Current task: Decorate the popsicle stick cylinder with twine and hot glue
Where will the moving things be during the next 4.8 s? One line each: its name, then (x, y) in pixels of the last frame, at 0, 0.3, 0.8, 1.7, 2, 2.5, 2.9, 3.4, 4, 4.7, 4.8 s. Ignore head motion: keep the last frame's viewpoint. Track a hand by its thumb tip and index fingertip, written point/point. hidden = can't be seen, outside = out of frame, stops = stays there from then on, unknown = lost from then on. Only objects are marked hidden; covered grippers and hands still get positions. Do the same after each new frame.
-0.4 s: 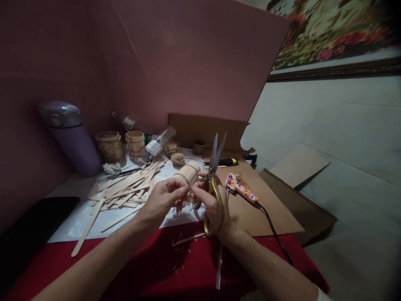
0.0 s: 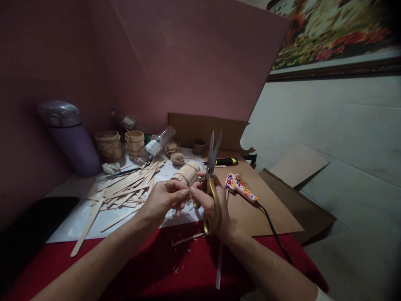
gold-handled scissors: (210, 181) (210, 180) (201, 184) (184, 196) (183, 197) stops
small cut wooden piece: (189, 191) (190, 190) (182, 178) (172, 169) stops
left hand: (194, 190)/(187, 195) (195, 190)/(191, 200) (184, 177)/(182, 187) (172, 168)/(169, 181) (172, 168)/(169, 182) (172, 171)/(168, 183) (171, 171)/(168, 183) (174, 170)/(166, 184) stops
right hand: (193, 187)/(200, 176) (193, 186)/(201, 175) (198, 182)/(191, 182) (181, 205)/(175, 200) (180, 206)/(175, 200) (173, 209)/(176, 206) (168, 208)/(173, 206) (165, 207)/(175, 207) (179, 203)/(174, 205) (176, 211)/(176, 208) (177, 210)/(177, 210)

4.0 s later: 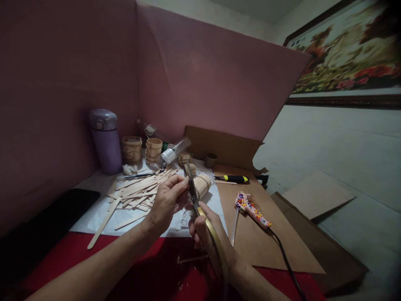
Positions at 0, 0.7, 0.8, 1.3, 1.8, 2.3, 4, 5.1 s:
gold-handled scissors: (198, 207) (197, 208) (197, 208) (202, 203) (226, 202) (219, 207) (205, 212) (205, 212)
left hand: (191, 179)/(185, 190) (192, 179)/(185, 190) (193, 179)/(185, 190) (188, 179)/(181, 189) (186, 178)/(185, 185) (191, 183)/(188, 189) (178, 180)/(176, 185) (194, 185)/(193, 194)
right hand: (194, 212)/(187, 214) (194, 220)/(189, 218) (194, 219)/(189, 219) (199, 205)/(192, 207) (215, 187)/(216, 197) (208, 193)/(209, 199) (195, 182)/(196, 187) (199, 195)/(202, 175)

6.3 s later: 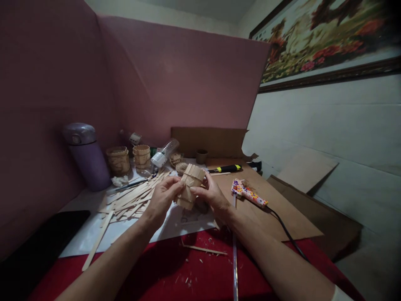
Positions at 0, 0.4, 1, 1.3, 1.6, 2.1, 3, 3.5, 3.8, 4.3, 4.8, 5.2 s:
twine-wrapped popsicle stick cylinder: (190, 186) (190, 187) (193, 198) (194, 197) (190, 197) (189, 200) (189, 195) (189, 194) stops
left hand: (186, 181)/(183, 190) (183, 181)/(180, 185) (193, 187)/(191, 193) (195, 188)/(193, 194) (194, 188)/(185, 182) (199, 200)/(195, 184) (190, 196)/(192, 173) (195, 194)/(190, 173) (196, 189)/(188, 174) (193, 187)/(188, 172) stops
right hand: (191, 188)/(196, 169) (194, 183)/(201, 166) (193, 184)/(190, 184) (193, 183)/(194, 189) (197, 180)/(197, 185) (194, 183)/(194, 188) (195, 185)/(196, 190) (195, 183)/(196, 188) (194, 184)/(195, 189) (197, 182)/(196, 183) (194, 184)/(195, 187) (193, 185)/(195, 189)

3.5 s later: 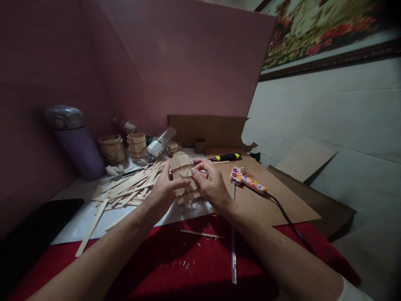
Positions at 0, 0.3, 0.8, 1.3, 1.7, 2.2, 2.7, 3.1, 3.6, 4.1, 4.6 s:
twine-wrapped popsicle stick cylinder: (185, 179) (184, 178) (184, 175) (184, 176) (184, 176) (184, 177) (165, 168) (153, 159) (154, 160) (159, 156) (170, 161)
floral hot glue gun: (246, 180) (246, 180) (246, 180) (246, 180) (246, 180) (246, 180) (246, 180) (246, 180) (246, 180) (240, 175) (245, 154)
left hand: (192, 180)/(186, 159) (193, 175)/(184, 160) (189, 173)/(184, 158) (191, 172)/(184, 156) (191, 172)/(184, 156) (185, 171)/(185, 159) (163, 161)/(170, 156) (149, 156)/(154, 149) (150, 155)/(155, 148) (148, 147)/(160, 142) (166, 157)/(172, 152)
right hand: (192, 169)/(193, 174) (191, 170)/(192, 175) (194, 168)/(192, 169) (190, 170)/(191, 173) (189, 170)/(191, 175) (189, 169)/(191, 177) (194, 175)/(198, 180) (182, 187)/(181, 190) (202, 174)/(199, 177) (240, 181)/(239, 177) (241, 171)/(238, 173)

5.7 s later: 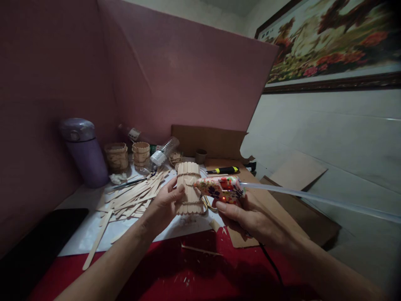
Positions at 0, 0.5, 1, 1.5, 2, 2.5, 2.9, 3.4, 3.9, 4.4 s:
twine-wrapped popsicle stick cylinder: (189, 188) (189, 189) (189, 189) (189, 189) (189, 189) (189, 188) (189, 188) (189, 188) (189, 190) (169, 174)
floral hot glue gun: (224, 189) (224, 190) (225, 190) (224, 188) (224, 188) (224, 187) (224, 187) (224, 187) (233, 180) hidden
left hand: (188, 186)/(192, 175) (189, 187)/(192, 175) (189, 185)/(193, 177) (189, 187)/(192, 174) (189, 187)/(192, 176) (189, 186)/(192, 176) (190, 187)/(193, 175) (189, 187)/(193, 176) (189, 187)/(193, 180) (166, 168)/(172, 163)
right hand: (216, 203)/(224, 216) (216, 201)/(226, 215) (216, 201)/(230, 218) (216, 201)/(228, 216) (217, 201)/(221, 210) (216, 200)/(225, 214) (216, 199)/(221, 210) (217, 199)/(227, 213) (224, 191)/(228, 208) unknown

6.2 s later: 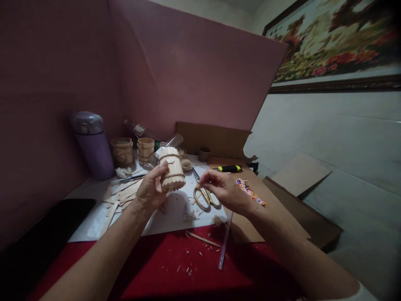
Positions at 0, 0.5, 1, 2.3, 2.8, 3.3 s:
twine-wrapped popsicle stick cylinder: (172, 169) (189, 179) (189, 181) (190, 181) stops
small cut wooden piece: (198, 184) (199, 173) (196, 173) (196, 175) stops
left hand: (170, 164)/(172, 162) (188, 176)/(192, 171) (190, 178)/(193, 171) (192, 180)/(192, 169) stops
right hand: (200, 185)/(200, 187) (199, 175)/(200, 175) (197, 174)/(197, 175) stops

